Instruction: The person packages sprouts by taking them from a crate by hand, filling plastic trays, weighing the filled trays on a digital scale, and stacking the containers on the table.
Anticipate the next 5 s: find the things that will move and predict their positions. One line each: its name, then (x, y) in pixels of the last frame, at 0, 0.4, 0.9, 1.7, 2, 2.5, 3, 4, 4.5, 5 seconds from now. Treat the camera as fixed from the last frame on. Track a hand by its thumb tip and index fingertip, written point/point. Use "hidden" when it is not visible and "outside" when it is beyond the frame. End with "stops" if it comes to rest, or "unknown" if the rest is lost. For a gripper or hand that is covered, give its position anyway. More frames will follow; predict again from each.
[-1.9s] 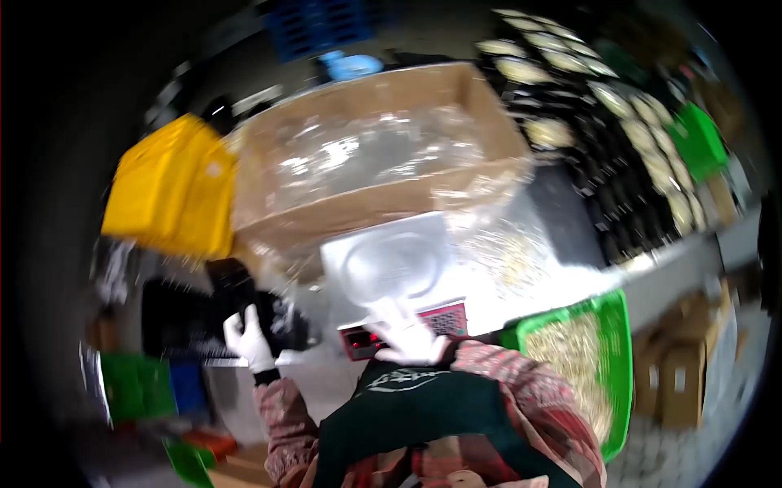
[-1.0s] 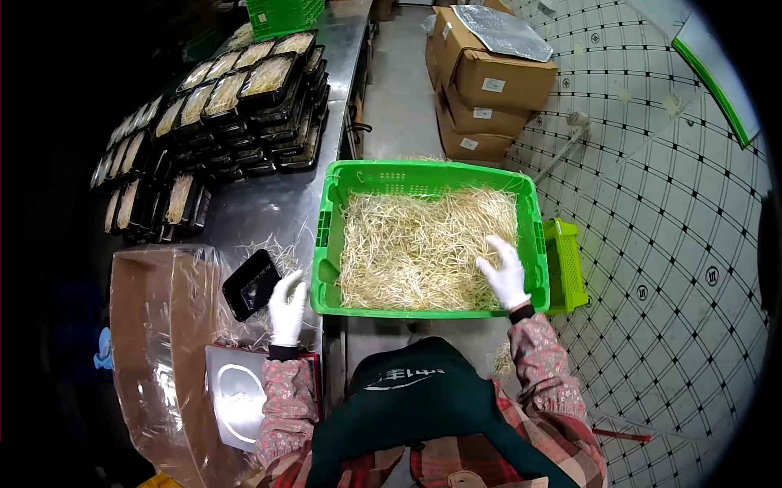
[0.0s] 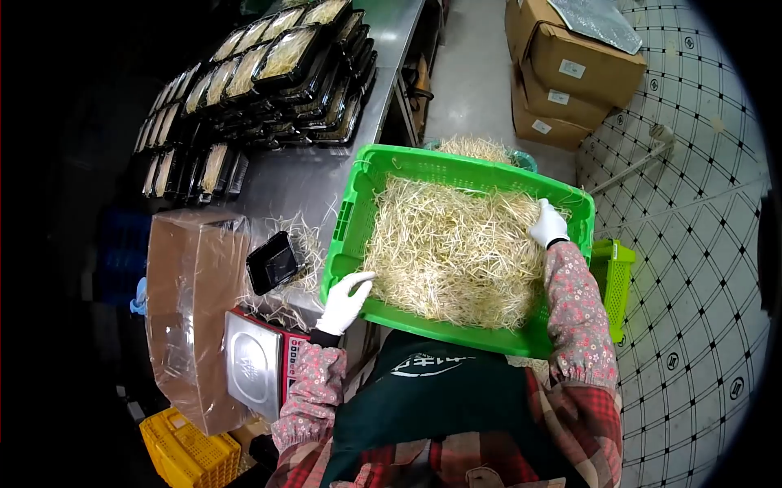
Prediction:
bunch of pale sprouts: (533, 224) (462, 222) (438, 260) (433, 256) (434, 249) (440, 256) (441, 255) (441, 261) (457, 262) (446, 278)
left hand: (369, 285)/(372, 276) (365, 254)/(366, 237) (423, 268)/(425, 249) (426, 276)/(424, 238) (417, 262)/(409, 221) (434, 275)/(423, 249) (418, 287)/(416, 228) (427, 299)/(440, 263) (444, 270)/(440, 243) (432, 280)/(438, 251)
right hand: (531, 227)/(541, 202) (489, 243)/(483, 186) (452, 268)/(454, 242) (438, 276)/(447, 234) (456, 252)/(459, 233) (448, 277)/(452, 240) (459, 287)/(464, 224) (454, 275)/(456, 228) (475, 270)/(480, 259) (490, 235)/(491, 218)

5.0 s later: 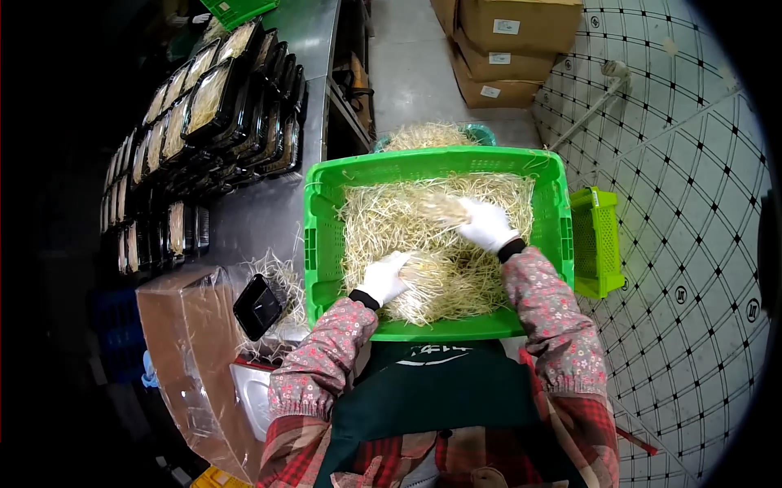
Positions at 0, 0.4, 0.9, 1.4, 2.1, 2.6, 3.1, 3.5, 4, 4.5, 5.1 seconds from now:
black plastic tray: (258, 306) (258, 306) (258, 306) (258, 305) (254, 330) (228, 424) (242, 425) (238, 435) (238, 444) (231, 449) (228, 461)
bunch of pale sprouts: (426, 278) (411, 267) (385, 286) (401, 266) (347, 292) (217, 469) (227, 442) (229, 450) (230, 456) (223, 455) (227, 466)
left hand: (413, 283)/(412, 253) (386, 257)/(380, 249) (260, 301)/(258, 288) (246, 332)/(245, 335) (241, 349)/(232, 346) (238, 413)/(223, 418) (252, 424)/(236, 422) (250, 438)/(236, 433) (259, 424)/(233, 423) (253, 425)/(232, 427) (261, 449)/(240, 451)
right hand: (459, 224)/(456, 206) (429, 231)/(432, 204) (407, 307)/(401, 245) (426, 284)/(422, 227) (392, 279)/(370, 221) (233, 417)/(217, 409) (264, 424)/(245, 417) (218, 415)/(198, 406) (262, 418)/(224, 408) (236, 396)/(235, 388) (241, 427)/(229, 421)

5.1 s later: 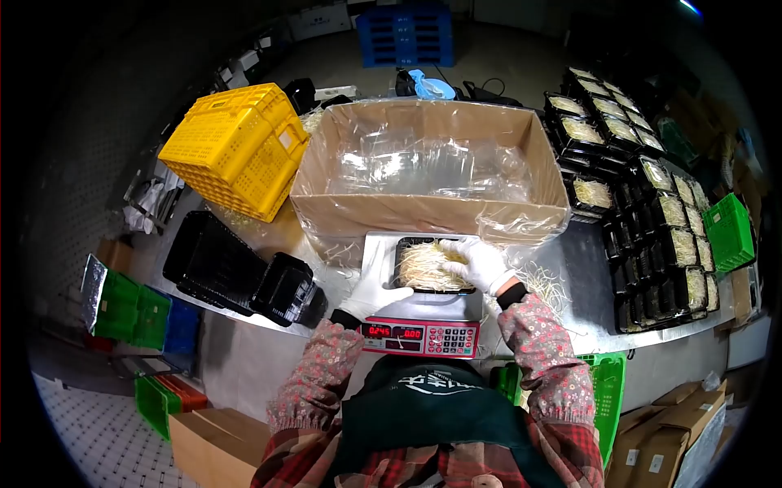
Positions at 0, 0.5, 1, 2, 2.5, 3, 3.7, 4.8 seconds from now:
bunch of pale sprouts: (431, 265) (450, 266) (449, 260) (449, 260) (438, 260) (434, 273) (434, 273) (427, 274)
clear plastic lid: hidden hidden hidden hidden hidden hidden (494, 176) (425, 270)
left hand: (415, 288)/(394, 239) (451, 281)/(444, 250) (432, 282)/(430, 240) (437, 296)/(434, 257) (446, 285)/(439, 249) (444, 281)/(436, 251) (438, 283)/(433, 257) (389, 258)/(387, 253)
right hand: (447, 268)/(446, 245) (472, 269)/(473, 258) (541, 265)/(541, 262) (482, 229)/(488, 212) (465, 266)/(466, 269) (470, 196)/(471, 193) (503, 164)/(499, 157) (452, 246)/(451, 245)

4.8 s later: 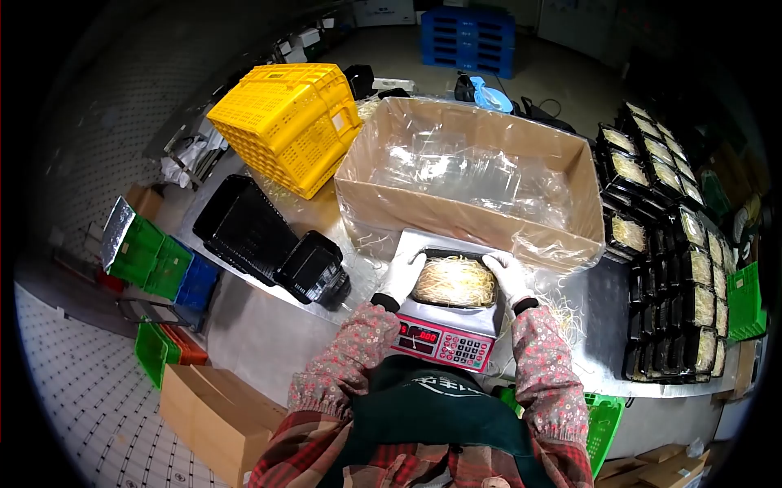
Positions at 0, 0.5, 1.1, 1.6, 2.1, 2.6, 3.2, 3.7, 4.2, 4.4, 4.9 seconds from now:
black plastic tray: (453, 279) (457, 285) (455, 285) (443, 274) (456, 292) (462, 293) (462, 299) (463, 297) (444, 295) (444, 296) (450, 294)
bunch of pale sprouts: (455, 281) (457, 285) (456, 284) (445, 271) (462, 290) (464, 291) (464, 296) (466, 294) (449, 295) (449, 298) (455, 291)
clear plastic lid: (455, 277) (457, 283) (455, 282) (442, 272) (457, 289) (462, 289) (462, 293) (465, 292) (446, 292) (444, 294) (450, 292)
left hand: (422, 258)/(420, 253) (420, 269)/(423, 260) (420, 259)/(424, 260) (410, 280)/(412, 278) (458, 253)/(452, 249) (447, 252)/(439, 261) (446, 252)/(435, 259) (448, 254)/(440, 262) (428, 276)/(419, 277) (424, 282)/(415, 282) (423, 298)/(419, 305)
right hand: (485, 259)/(484, 258) (481, 258)/(485, 261) (482, 258)/(485, 260) (508, 257)/(505, 266) (478, 253)/(476, 256) (467, 252)/(485, 259) (470, 252)/(480, 261) (469, 248)/(478, 255) (432, 259)/(436, 241) (421, 268)/(423, 250) (454, 235)/(464, 243)

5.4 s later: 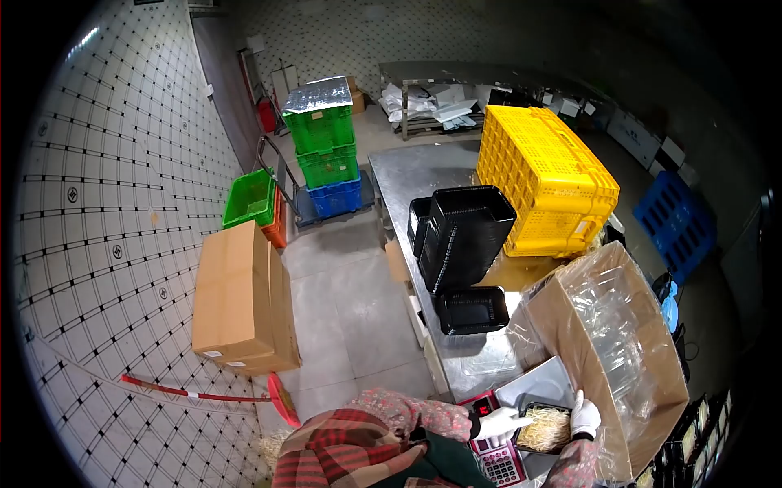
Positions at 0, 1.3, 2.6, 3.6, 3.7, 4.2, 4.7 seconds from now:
black plastic tray: (544, 428) (564, 461) outside hidden hidden hidden hidden
black plastic tray: (472, 310) (472, 310) (492, 320) (526, 281) (560, 296) outside outside
bunch of pale sprouts: (544, 428) (565, 461) hidden hidden hidden hidden hidden
clear plastic lid: (545, 427) (566, 461) outside hidden hidden hidden hidden
left hand: (531, 417)/(515, 429) outside (529, 350)/(532, 320) (525, 305)/(519, 301) (553, 317)/(551, 308) outside outside
right hand: (577, 394)/(578, 405) outside outside (499, 407)/(518, 388) (532, 404)/(553, 390) outside outside

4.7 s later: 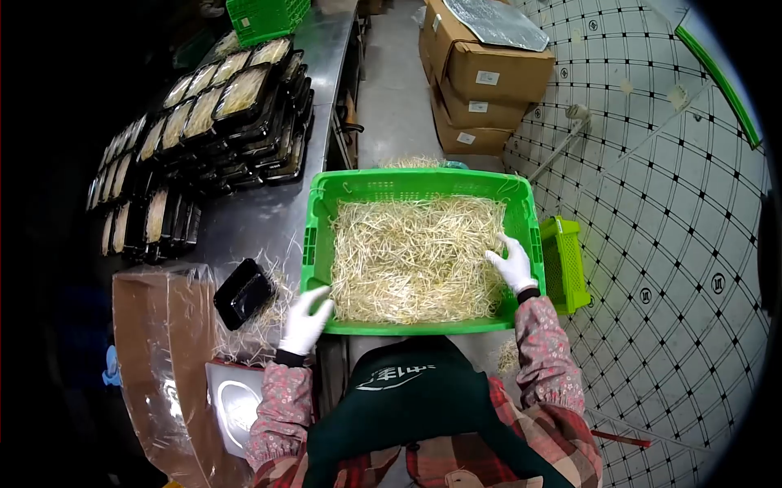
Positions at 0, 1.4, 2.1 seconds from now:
handful of pale sprouts: (491, 259) (398, 233) (451, 292)
left hand: (329, 304)/(322, 292) (380, 300)/(359, 310) (365, 308)/(350, 310)
right hand: (484, 255)/(495, 235) (426, 248)/(435, 210) (472, 294)/(474, 285)

